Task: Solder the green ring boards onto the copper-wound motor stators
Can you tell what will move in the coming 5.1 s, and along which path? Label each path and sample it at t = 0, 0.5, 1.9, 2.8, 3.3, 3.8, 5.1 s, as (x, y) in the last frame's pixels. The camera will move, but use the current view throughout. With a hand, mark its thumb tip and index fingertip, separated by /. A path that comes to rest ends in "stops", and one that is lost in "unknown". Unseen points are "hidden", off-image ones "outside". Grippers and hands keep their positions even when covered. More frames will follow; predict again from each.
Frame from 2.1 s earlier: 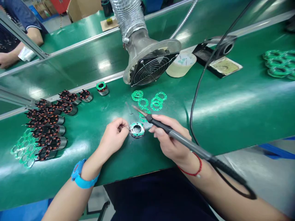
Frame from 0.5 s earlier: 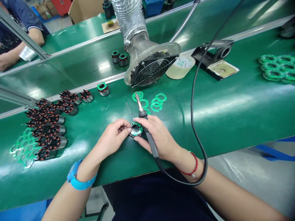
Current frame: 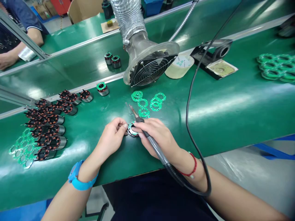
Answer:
soldering iron: (150, 139) (181, 137) (151, 133) (146, 129) (149, 127) (164, 126) (152, 129)
left hand: (127, 125)/(127, 129) (125, 125)/(125, 130) (136, 133)/(134, 119) (135, 131)/(129, 114) (134, 132)/(138, 118) (134, 132)/(139, 122) (134, 132)/(138, 118)
right hand: (142, 134)/(133, 126) (156, 132)/(150, 125) (139, 129)/(137, 119) (136, 130)/(135, 118) (137, 131)/(138, 115) (150, 129)/(153, 111) (144, 128)/(140, 115)

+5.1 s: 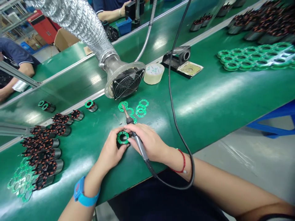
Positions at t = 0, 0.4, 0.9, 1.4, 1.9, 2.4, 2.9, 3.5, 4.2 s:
soldering iron: (136, 138) (132, 138) (134, 136) (143, 136) (145, 136) (142, 131) (144, 134) (150, 129) (135, 127)
stator with green ring board: (123, 138) (118, 137) (119, 137) (96, 115) (83, 92) (81, 86) (45, 120) stops
copper-wound stator: (77, 115) (77, 115) (77, 115) (77, 115) (77, 116) (76, 116) (75, 117) (105, 135) (114, 139)
left hand: (125, 143)/(125, 129) (122, 142)/(118, 130) (125, 141)/(120, 127) (106, 120)/(100, 112) (93, 105)/(86, 100) (91, 99)/(84, 97) (74, 102)/(72, 103) (103, 134)/(104, 134) (116, 144)/(113, 133)
right hand: (131, 138)/(124, 127) (124, 139)/(122, 127) (125, 139)/(122, 125) (134, 136)/(131, 121) (137, 135)/(132, 123) (136, 135)/(131, 122) (137, 133)/(131, 123) (140, 124)/(138, 115) (131, 128)/(125, 118)

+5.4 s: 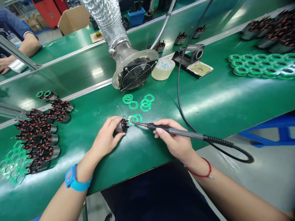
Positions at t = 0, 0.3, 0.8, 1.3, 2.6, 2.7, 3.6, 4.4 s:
soldering iron: (173, 131) (171, 130) (172, 131) (172, 135) (144, 129) (144, 127) (138, 137) (145, 132)
copper-wound stator: (121, 126) (121, 126) (122, 126) (123, 126) (124, 133) (124, 134) (125, 131) (127, 129)
green ring board: (133, 120) (133, 120) (133, 120) (133, 120) (138, 128) (136, 126) (126, 129) (127, 128)
left hand: (123, 132)/(124, 119) (123, 132)/(124, 119) (123, 131)/(125, 119) (123, 131)/(126, 119) (121, 142)/(123, 132) (120, 141)/(124, 134) (125, 135)/(126, 124) (129, 133)/(128, 118)
right hand: (156, 129)/(154, 126) (155, 128)/(153, 125) (154, 129)/(153, 125) (154, 130)/(152, 124) (135, 136)/(130, 119) (136, 133)/(131, 116) (131, 137)/(125, 125) (136, 132)/(133, 121)

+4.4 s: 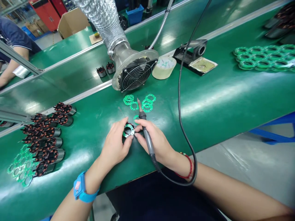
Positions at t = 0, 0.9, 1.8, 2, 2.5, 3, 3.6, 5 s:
soldering iron: (147, 133) (172, 102) (169, 104) (166, 108) (163, 101) (168, 105) (164, 111) (145, 134)
copper-wound stator: (101, 72) (101, 72) (78, 116) (73, 127) (70, 134) stops
copper-wound stator: (111, 68) (111, 68) (88, 91) (78, 111) stops
copper-wound stator: (166, 49) (166, 49) (166, 49) (166, 49) hidden hidden (94, 111) (89, 121)
left hand: (131, 135)/(129, 119) (100, 88)/(95, 81) (88, 98)/(87, 97) (77, 123)/(78, 117) (112, 70)/(108, 66) (118, 69)/(114, 67) (91, 118)/(93, 114) (131, 131)/(128, 134)
right hand: (138, 133)/(134, 123) (163, 97)/(161, 86) (164, 97)/(158, 88) (158, 105)/(154, 96) (159, 99)/(155, 90) (165, 98)/(158, 90) (153, 108)/(147, 102) (137, 136)/(126, 128)

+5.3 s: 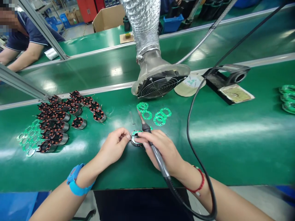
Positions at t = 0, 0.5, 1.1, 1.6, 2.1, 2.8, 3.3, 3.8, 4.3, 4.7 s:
soldering iron: (155, 150) (181, 151) (153, 148) (156, 139) (152, 149) (178, 149) (176, 151) (150, 144) (148, 148) (150, 154)
copper-wound stator: (137, 139) (138, 139) (138, 138) (141, 134) (138, 139) (138, 138) (138, 138) (139, 138) (136, 142) (135, 141)
green ring board: (137, 138) (138, 137) (138, 137) (141, 132) (138, 138) (138, 137) (138, 137) (139, 137) (135, 141) (135, 140)
left hand: (130, 136)/(129, 140) (129, 136)/(128, 141) (128, 137)/(128, 141) (134, 142)/(133, 145) (132, 137)/(131, 139) (126, 136)/(127, 139) (126, 136)/(127, 139) (131, 138)/(129, 139) (132, 138)/(131, 140) (130, 139)/(130, 142)
right hand: (146, 143)/(138, 134) (166, 148)/(156, 143) (145, 143)/(136, 131) (145, 138)/(142, 124) (143, 146)/(135, 133) (160, 145)/(155, 138) (160, 146)/(155, 137) (141, 142)/(135, 128) (137, 149)/(132, 133) (142, 149)/(131, 139)

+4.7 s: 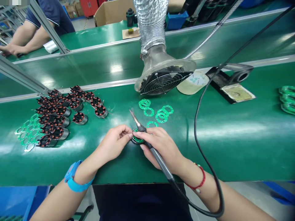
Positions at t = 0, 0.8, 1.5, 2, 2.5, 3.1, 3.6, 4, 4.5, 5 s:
soldering iron: (153, 149) (153, 145) (182, 153) (177, 146) (157, 136) (156, 140) (157, 137) (154, 137) stops
copper-wound stator: (138, 137) (138, 137) (139, 137) (139, 137) (138, 136) (139, 136) (142, 134) (143, 132) stops
green ring board: (138, 136) (138, 135) (139, 136) (139, 136) (138, 135) (139, 135) (142, 133) (143, 131) stops
left hand: (133, 135)/(132, 138) (129, 132)/(130, 137) (128, 134)/(128, 140) (128, 134)/(128, 141) (141, 144)/(135, 130) (144, 141)/(143, 128) (132, 144)/(133, 134) (131, 144)/(134, 135) (131, 132)/(134, 130) (133, 130)/(135, 133)
right hand: (144, 144)/(135, 134) (142, 141)/(137, 130) (164, 150)/(156, 143) (159, 140)/(155, 127) (144, 136)/(142, 122) (146, 134)/(144, 123) (148, 131)/(144, 121) (141, 138)/(141, 123) (138, 138)/(141, 123) (140, 135)/(142, 122)

